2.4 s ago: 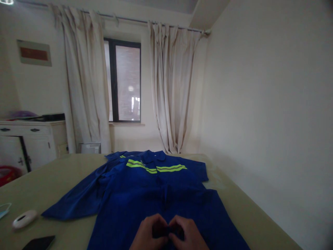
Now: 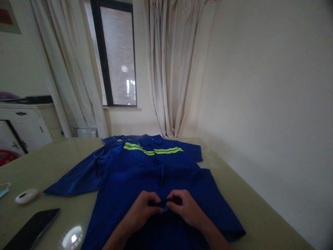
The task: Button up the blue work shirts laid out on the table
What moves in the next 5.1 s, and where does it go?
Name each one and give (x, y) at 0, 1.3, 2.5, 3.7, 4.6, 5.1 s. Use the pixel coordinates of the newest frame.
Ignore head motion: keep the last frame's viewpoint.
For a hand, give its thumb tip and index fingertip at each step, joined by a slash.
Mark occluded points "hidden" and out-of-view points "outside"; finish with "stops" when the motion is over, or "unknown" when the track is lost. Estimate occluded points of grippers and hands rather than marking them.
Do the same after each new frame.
left hand: (163, 211)/(161, 211) (160, 206)/(163, 191) (160, 201)/(164, 200) (164, 203)/(170, 190) (162, 201)/(168, 190) (162, 199)/(166, 191)
right hand: (167, 206)/(167, 205) (164, 215)/(165, 200) (172, 194)/(170, 190) (168, 196)/(168, 187) (167, 191)/(168, 189) (165, 196)/(167, 190)

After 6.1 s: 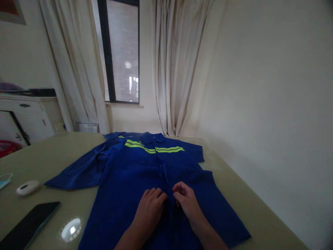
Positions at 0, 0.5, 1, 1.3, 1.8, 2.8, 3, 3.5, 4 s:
left hand: (159, 199)/(166, 201) (160, 196)/(166, 197) (159, 193)/(162, 194) (159, 196)/(162, 198) (161, 196)/(165, 199) (160, 196)/(165, 199) (160, 198)/(165, 201) (164, 196)/(165, 196) (163, 201)/(169, 197)
right hand: (173, 193)/(173, 192) (175, 194)/(169, 197) (170, 200)/(167, 199) (170, 194)/(170, 196) (171, 195)/(167, 194) (168, 196)/(164, 200) (167, 199)/(166, 200) (168, 200)/(167, 200) (166, 195)/(167, 197)

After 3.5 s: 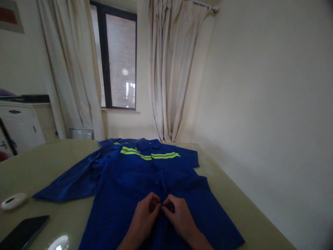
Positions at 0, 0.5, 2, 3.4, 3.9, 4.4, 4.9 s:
blue short-sleeved work shirt with reflective stripes: (159, 187) (159, 188) (159, 195) stops
left hand: (159, 204)/(161, 204) (159, 209)/(164, 206) (154, 199)/(156, 199) (153, 198)/(157, 198) (156, 193)/(158, 194) (155, 198)/(158, 196) (154, 198)/(157, 196)
right hand: (163, 209)/(163, 209) (162, 203)/(163, 206) (163, 194)/(162, 195) (160, 194)/(158, 197) stops

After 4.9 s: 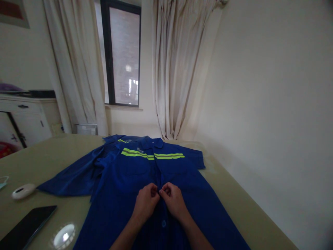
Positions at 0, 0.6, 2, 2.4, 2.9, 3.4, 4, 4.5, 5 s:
blue short-sleeved work shirt with reflective stripes: (159, 191) (159, 190) (160, 189) (160, 191) (161, 190) (159, 195) (159, 198) (160, 195) (161, 198)
left hand: (156, 194)/(159, 192) (158, 188)/(159, 192) (161, 189)/(164, 187) (160, 190)/(164, 189) (157, 187)/(159, 191) (157, 207)/(157, 191) (152, 205)/(154, 202) (155, 189)/(159, 190) (157, 188)/(161, 190)
right hand: (160, 191)/(161, 193) (161, 191)/(161, 193) (163, 185)/(163, 188) (164, 183)/(164, 188) (169, 191)/(163, 189) (162, 189)/(159, 189) (165, 188)/(164, 187) (163, 186)/(161, 187) (165, 186)/(160, 188)

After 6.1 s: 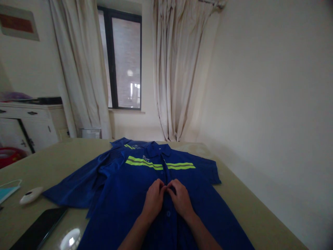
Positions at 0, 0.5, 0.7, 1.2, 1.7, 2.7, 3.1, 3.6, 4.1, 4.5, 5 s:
blue short-sleeved work shirt with reflective stripes: (166, 200) (167, 199) (166, 200) (167, 207) (168, 209) (167, 211) stops
left hand: (164, 185)/(165, 189) (163, 190)/(167, 187) (164, 189)/(167, 188) (162, 206)/(169, 197) (161, 189)/(164, 187) (161, 188)/(163, 190) (162, 187)/(165, 188) (163, 185)/(166, 187) (163, 186)/(166, 187) (163, 184)/(164, 186) (162, 188)/(166, 188)

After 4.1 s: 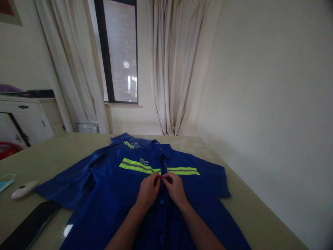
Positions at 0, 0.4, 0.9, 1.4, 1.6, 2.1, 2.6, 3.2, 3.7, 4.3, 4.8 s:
blue short-sleeved work shirt with reflective stripes: (162, 202) (163, 202) (163, 202) (162, 203) (161, 202) (163, 196) stops
left hand: (159, 178)/(162, 179) (159, 177)/(160, 179) (158, 181)/(162, 181) (154, 189)/(159, 187) (153, 187)/(157, 188) (161, 171)/(163, 170) (158, 169)/(161, 170) (158, 170)/(161, 170) (158, 169)/(161, 169) stops
right hand: (164, 178)/(161, 178) (164, 176)/(163, 178) (164, 175)/(162, 178) (163, 179)/(163, 180) (160, 175)/(163, 172) (169, 169)/(167, 170) (165, 170)/(162, 168) (164, 169)/(161, 170) (164, 168)/(160, 170) (164, 168)/(162, 170) (169, 164)/(165, 163)

